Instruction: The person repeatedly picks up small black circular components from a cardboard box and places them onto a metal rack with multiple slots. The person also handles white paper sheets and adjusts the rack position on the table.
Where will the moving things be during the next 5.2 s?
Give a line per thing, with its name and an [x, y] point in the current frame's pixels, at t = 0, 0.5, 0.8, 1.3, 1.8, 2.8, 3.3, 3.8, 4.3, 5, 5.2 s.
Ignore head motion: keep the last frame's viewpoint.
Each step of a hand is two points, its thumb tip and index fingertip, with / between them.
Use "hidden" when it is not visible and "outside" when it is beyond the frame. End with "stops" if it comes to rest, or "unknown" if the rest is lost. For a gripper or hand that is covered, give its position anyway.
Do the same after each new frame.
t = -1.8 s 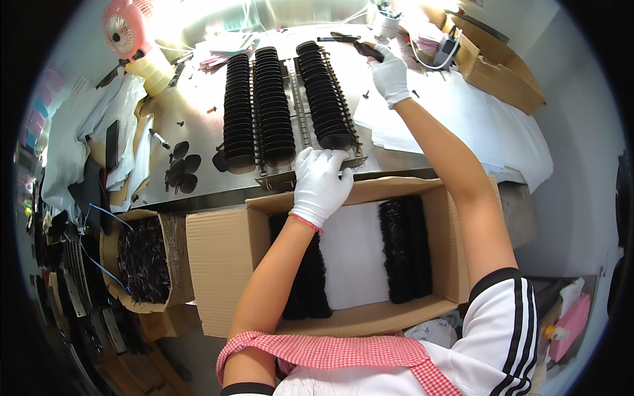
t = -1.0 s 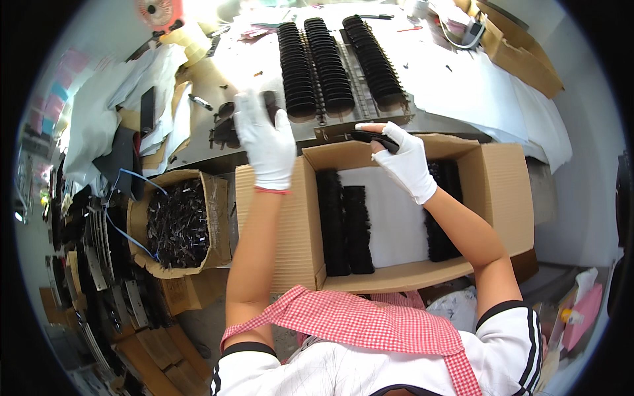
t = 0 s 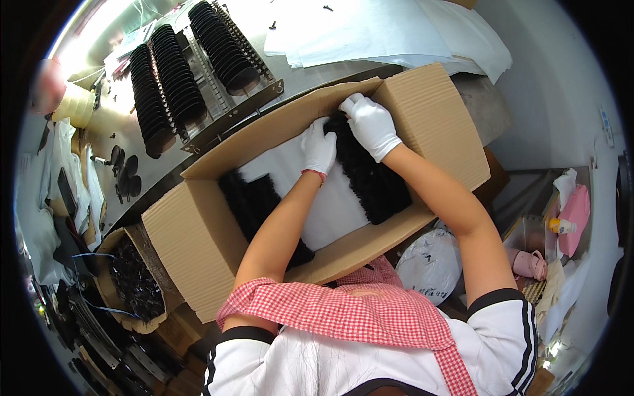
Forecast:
stack of dark lenses: [223, 48] [223, 48] [223, 48] [223, 48] [223, 48] [223, 48] [235, 114] [231, 118] [235, 110] [232, 80] [220, 83]
left hand: [329, 133]/[326, 120] [332, 139]/[317, 122] [338, 133]/[321, 121] [283, 147]/[279, 133] [173, 128]/[151, 103] [216, 93]/[205, 90] [209, 85]/[197, 74] [237, 70]/[210, 50] [220, 57]/[213, 54] [211, 60]/[201, 71] [204, 46]/[191, 21]
right hand: [351, 115]/[347, 109] [341, 124]/[340, 121] [344, 121]/[344, 118] [330, 135]/[335, 117] [223, 136]/[214, 123] [225, 147]/[224, 129] [228, 124]/[217, 97] [228, 131]/[217, 117] [231, 124]/[222, 107] [214, 101]/[225, 56] [210, 98]/[214, 52]

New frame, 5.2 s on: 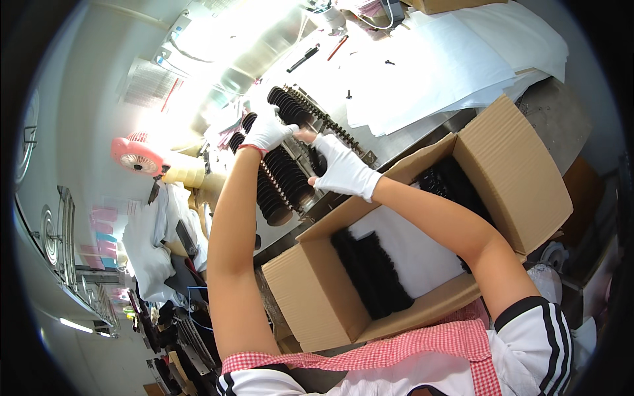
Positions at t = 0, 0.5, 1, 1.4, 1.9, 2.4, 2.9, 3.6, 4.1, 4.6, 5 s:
stack of dark lenses: [317, 160] [316, 170] [305, 154] [311, 157] [312, 148] [308, 149] [305, 156] [337, 213] [393, 273] [360, 236] [347, 246]
left hand: [294, 126]/[274, 104] [306, 115]/[300, 114] [300, 152]/[299, 155] [289, 106]/[276, 95] [293, 111]/[287, 112] [284, 122]/[284, 126] [281, 96]/[276, 91] [362, 197]/[339, 186] [416, 276]/[411, 259] [379, 276]/[365, 252] [335, 258]/[331, 250]
right hand: [311, 178]/[303, 139] [317, 181]/[311, 159] [298, 170]/[295, 127] [307, 170]/[300, 150] [304, 161]/[305, 131] [305, 163]/[301, 133] [302, 172]/[298, 143] [347, 218]/[334, 180] [415, 271]/[404, 255] [387, 231]/[370, 217] [389, 231]/[369, 219]

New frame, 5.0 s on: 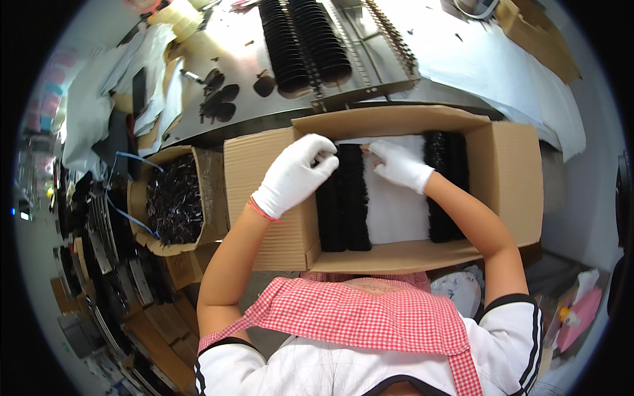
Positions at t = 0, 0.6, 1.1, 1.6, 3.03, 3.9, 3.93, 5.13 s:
dark oval lens with tab: [263, 85] [267, 84] [218, 109] [207, 165] [197, 194] [190, 205] [187, 207] [203, 181]
dark oval lens with tab: [229, 93] [229, 93] [229, 93] [229, 95] [203, 175] [201, 200] [198, 202] [212, 177]
pair of dark oval lenses: [220, 110] [220, 110] [220, 110] [220, 110] [220, 110] [220, 110] [220, 110] [230, 96]
left hand: [330, 161]/[329, 151] [225, 136]/[218, 126] [205, 131]/[217, 120] [190, 153]/[209, 146] [210, 191]/[214, 180] [197, 197]/[186, 197] [192, 198]/[183, 198] [190, 167]/[200, 160]
right hand: [380, 164]/[364, 144] [269, 93]/[278, 71] [222, 106]/[231, 102] [227, 103]/[231, 90] [192, 189]/[197, 176] [169, 182]/[178, 198] [168, 179]/[177, 196] [241, 89]/[243, 84]

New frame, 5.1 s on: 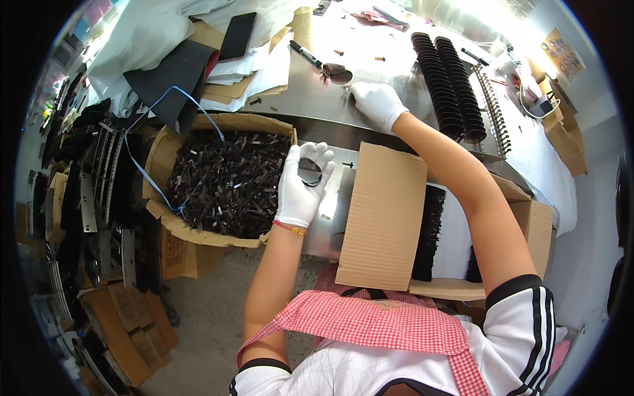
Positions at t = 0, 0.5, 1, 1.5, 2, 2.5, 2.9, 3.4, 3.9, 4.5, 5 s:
dark oval lens with tab: [309, 171] [301, 186] [306, 208] [308, 217] [304, 225] [257, 248] [257, 230] [248, 223] [269, 203] [299, 198] [308, 229]
pair of dark oval lenses: [355, 97] [302, 178] [303, 199] [309, 214] [304, 224] [255, 245] [255, 228] [246, 221] [268, 202] hidden hidden
pair of brown tinted lenses: [338, 73] [338, 73] [338, 73] [338, 73] [338, 73] [338, 73] [338, 73] [338, 73] [320, 109] [298, 191] [308, 226]
left hand: [290, 148]/[311, 146] [261, 156]/[305, 141] [259, 164]/[311, 172] [307, 195]/[327, 194] [307, 208]/[315, 206] [264, 233]/[273, 234] [255, 212]/[265, 211] [243, 206]/[242, 204] [262, 182]/[262, 177] [260, 162]/[306, 158] [261, 186]/[322, 187]
right hand: [358, 96]/[360, 92] [315, 165]/[304, 155] [291, 208]/[291, 181] [297, 191]/[299, 184] [289, 206]/[295, 198] [243, 215]/[244, 217] [254, 209]/[251, 203] [288, 110]/[290, 89] [322, 117]/[321, 103] [288, 180]/[286, 156] [296, 205]/[298, 195]

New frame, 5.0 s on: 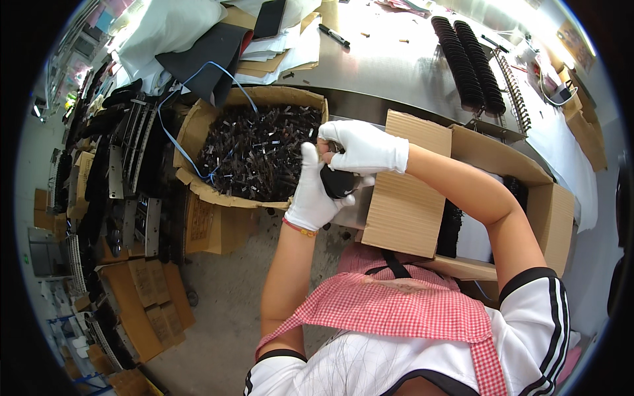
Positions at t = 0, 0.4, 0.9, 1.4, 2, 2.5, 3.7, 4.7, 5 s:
dark oval lens with tab: [337, 185] [331, 202] [298, 217] [433, 199] [451, 167] hidden hidden hidden hidden
pair of brown tinted lenses: [337, 180] [332, 200] [301, 217] [439, 199] [454, 167] hidden hidden hidden hidden
stack of dark lenses: [480, 66] [480, 66] [480, 66] [480, 66] [480, 66] [480, 66] [480, 66] [466, 66] [461, 69]
left hand: [294, 140]/[351, 146] [307, 162]/[335, 180] [265, 195]/[307, 198] [438, 173]/[427, 166] [470, 203]/[461, 185] [453, 141]/[450, 118] [446, 110]/[442, 107] [486, 120]/[481, 119] [487, 123]/[482, 121]
right hand: [326, 161]/[328, 153] [321, 187]/[330, 178] [268, 177]/[262, 152] [443, 204]/[444, 189] [456, 168]/[456, 166] [493, 153]/[499, 149] [461, 95]/[459, 74] [466, 78]/[458, 54] [455, 82]/[451, 56]

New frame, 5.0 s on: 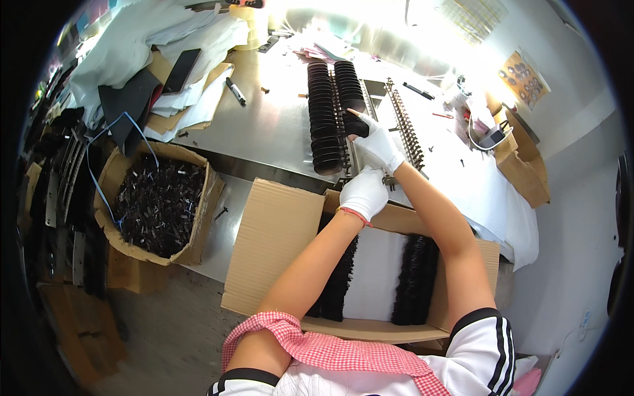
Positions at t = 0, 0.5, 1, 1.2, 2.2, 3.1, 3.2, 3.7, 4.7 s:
stack of dark lenses: [357, 125] [354, 109] [372, 174] [372, 180] [373, 175] [370, 178] [372, 178] [367, 172] [372, 183]
small bunch of dark lenses: hidden [352, 79] [352, 79] [352, 79] [346, 78] [343, 79] [342, 83] [361, 89] hidden
small bunch of dark lenses: hidden [348, 67] [348, 67] [348, 67] [348, 67] [348, 67] [348, 67] [348, 67] [335, 74]
left hand: [381, 183]/[378, 180] [378, 185]/[373, 182] [353, 146]/[370, 146] [366, 154]/[370, 156] [382, 174]/[380, 170] [378, 183]/[377, 184] [377, 184]/[378, 185] [381, 159]/[378, 155] [384, 185]/[378, 183]
right hand: [348, 139]/[348, 110] [353, 135]/[348, 111] [373, 151]/[364, 128] [382, 155]/[372, 139] [362, 100]/[353, 83] [339, 91]/[334, 77] [339, 96]/[336, 79] [363, 100]/[353, 83] [335, 80]/[330, 70]

